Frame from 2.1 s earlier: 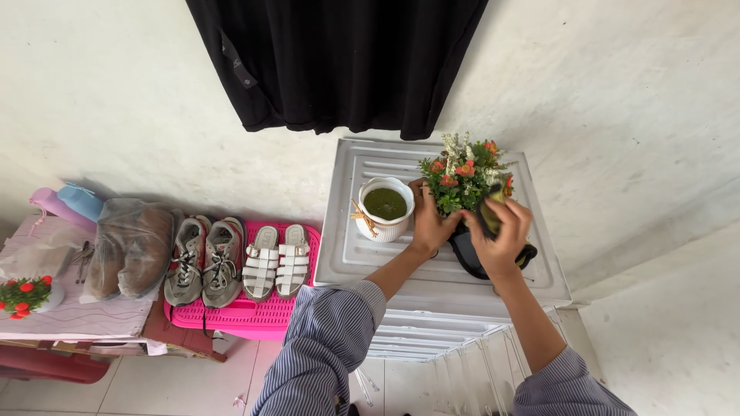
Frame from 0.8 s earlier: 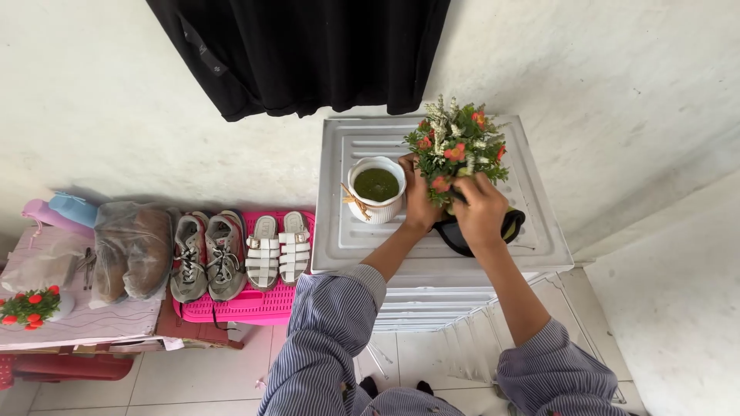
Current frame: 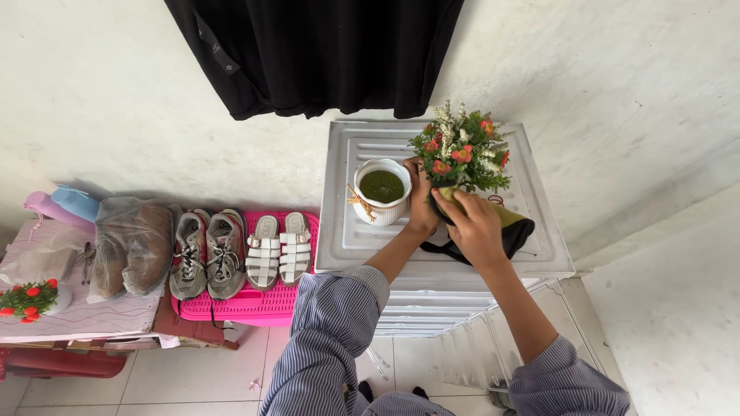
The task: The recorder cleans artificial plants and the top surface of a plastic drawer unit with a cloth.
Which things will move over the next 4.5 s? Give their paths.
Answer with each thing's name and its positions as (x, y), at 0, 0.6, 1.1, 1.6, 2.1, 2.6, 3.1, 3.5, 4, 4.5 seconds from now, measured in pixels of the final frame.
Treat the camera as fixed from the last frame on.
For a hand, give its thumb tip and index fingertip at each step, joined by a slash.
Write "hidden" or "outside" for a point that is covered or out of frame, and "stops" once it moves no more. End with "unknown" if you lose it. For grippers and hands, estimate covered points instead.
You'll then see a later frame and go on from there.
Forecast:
gray and green cleaning cloth: (491, 229) (480, 232) (471, 228) (501, 232) (462, 233) (460, 238) (457, 241) (455, 242) (467, 241) (460, 241)
left hand: (453, 185)/(435, 157) (452, 197)/(419, 154) (451, 188)/(428, 155) (447, 187)/(426, 159) (455, 191)/(445, 161) (434, 171)/(435, 171) (453, 195)/(434, 164) stops
right hand: (449, 214)/(435, 193) (457, 213)/(453, 194) (490, 201)/(490, 191) (557, 205)/(545, 212) (450, 182)/(458, 166) (439, 191)/(445, 185) (448, 199)/(445, 185) (452, 206)/(448, 178) (474, 201)/(473, 193) (451, 198)/(459, 175)

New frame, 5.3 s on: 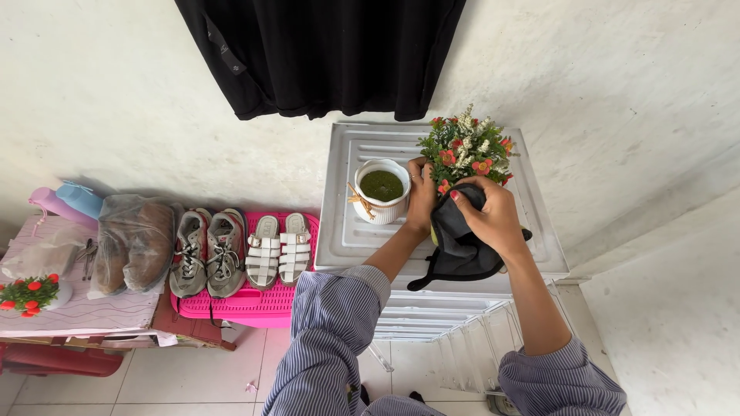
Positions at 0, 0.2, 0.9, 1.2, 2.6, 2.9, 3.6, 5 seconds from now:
artificial plant with orange and white flowers: (467, 151) (467, 152) (465, 155) (466, 150) (471, 150) (471, 148) (474, 161) (461, 182)
gray and green cleaning cloth: (465, 237) (464, 236) (473, 237) (469, 237) (463, 241) (466, 237) (514, 229) (515, 224)
left hand: (440, 188)/(434, 160) (442, 192)/(437, 162) (449, 191)/(435, 160) (449, 189)/(436, 162) (445, 195)/(441, 169) (439, 188)/(435, 166) (449, 183)/(434, 161) (444, 189)/(441, 174)
right hand: (454, 193)/(458, 186) (458, 198)/(460, 188) (489, 188)/(489, 176) (467, 185)/(477, 171) (459, 188)/(463, 180) (467, 169)/(473, 168) (565, 153)/(551, 145) (486, 135)/(478, 130)

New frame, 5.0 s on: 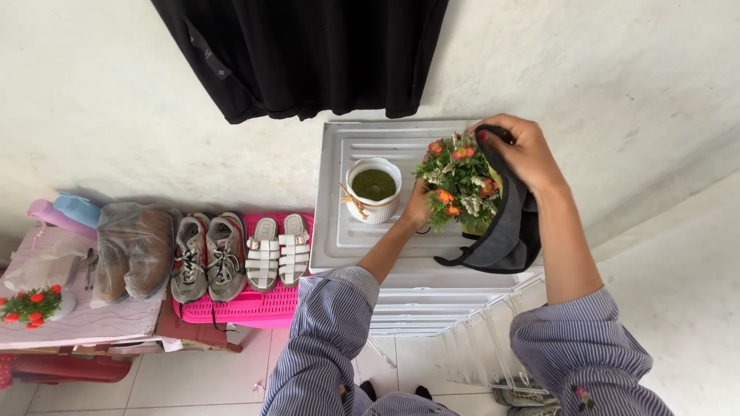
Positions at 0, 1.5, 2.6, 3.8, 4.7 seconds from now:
artificial plant with orange and white flowers: (460, 181) (424, 131) (370, 146) (369, 148) (353, 158)
white ribbed pot with twine bow: (372, 191) (372, 191) (372, 191) (364, 187) (360, 238)
gray and green cleaning cloth: (509, 220) (476, 226) stops
left hand: (444, 188)/(440, 174) (390, 153)/(375, 116) (359, 174)/(343, 143) (352, 186)/(329, 171) (376, 222)/(357, 178)
right hand: (481, 133)/(472, 128) (482, 138)/(486, 96) (399, 136)/(395, 104) (451, 154)/(412, 148) (405, 167)/(375, 159)

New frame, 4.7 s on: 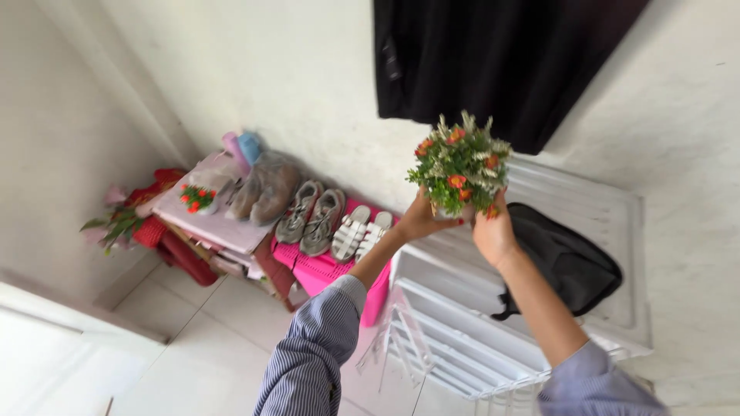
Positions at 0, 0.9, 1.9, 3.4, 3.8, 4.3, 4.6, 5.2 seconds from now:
artificial plant with orange and white flowers: (460, 165) (173, 187) (153, 171) (160, 183) stops
white ribbed pot with twine bow: (450, 210) (190, 232) hidden hidden (189, 218) stops
left hand: (460, 226)/(457, 185) (239, 237)/(221, 203) (187, 202)/(192, 198) (202, 241)/(191, 223) (169, 189)/(157, 187) (182, 177)/(174, 172) (204, 201)/(197, 190) (227, 216)/(212, 200)
right hand: (501, 188)/(477, 176) (258, 191)/(244, 191) (206, 166)/(196, 176) (244, 177)/(248, 182) (217, 166)/(230, 162) (218, 173)/(234, 158) (218, 192)/(239, 175) (250, 202)/(269, 177)

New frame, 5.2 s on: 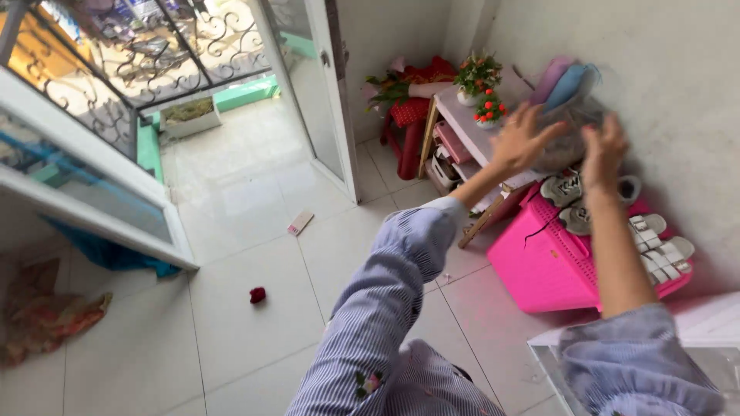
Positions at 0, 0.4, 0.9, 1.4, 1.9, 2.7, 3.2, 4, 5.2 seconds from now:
left hand: (563, 128)/(540, 102) outside outside outside outside outside outside outside outside
right hand: (588, 127)/(614, 111) outside outside outside outside outside outside outside outside

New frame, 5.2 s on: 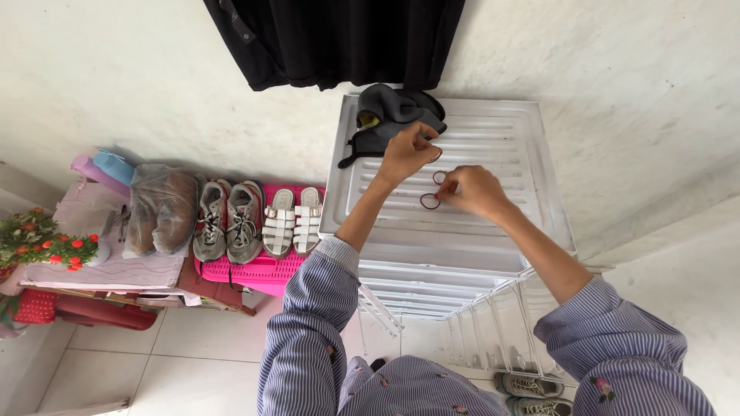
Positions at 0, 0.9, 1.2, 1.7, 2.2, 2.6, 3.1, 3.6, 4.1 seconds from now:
dark red hair tie: (430, 201) (437, 184) (444, 169) (439, 165) (437, 154) (426, 155) (427, 159) (431, 155) (437, 173)
red hair tie: (441, 177) (445, 177) (444, 167) (439, 165) (437, 154) (426, 156) (427, 159) (431, 155) (439, 174)
pair of red hair ties: (432, 153) (433, 162) (439, 165) (437, 165) (439, 155) (426, 158) (427, 159) (435, 158) (451, 186)
thin metal pin: (522, 228) (522, 228) (522, 228) (522, 228) (522, 228) (518, 231) (490, 194) (461, 154) (426, 175)
left hand: (437, 151)/(434, 138) (439, 157)/(434, 144) (438, 157)/(436, 143) (445, 173)/(446, 143) (434, 152)/(435, 126) (425, 150)/(434, 131) (424, 161)/(435, 137) (434, 150)/(420, 125) (435, 172)/(415, 140)
right hand: (441, 198)/(444, 195) (443, 183)/(445, 179) (447, 161)/(452, 157) (450, 171)/(448, 161) (534, 228)/(537, 219) (524, 232)/(531, 224) (463, 167)/(465, 178) (458, 159)/(461, 158) (445, 188)/(451, 185)

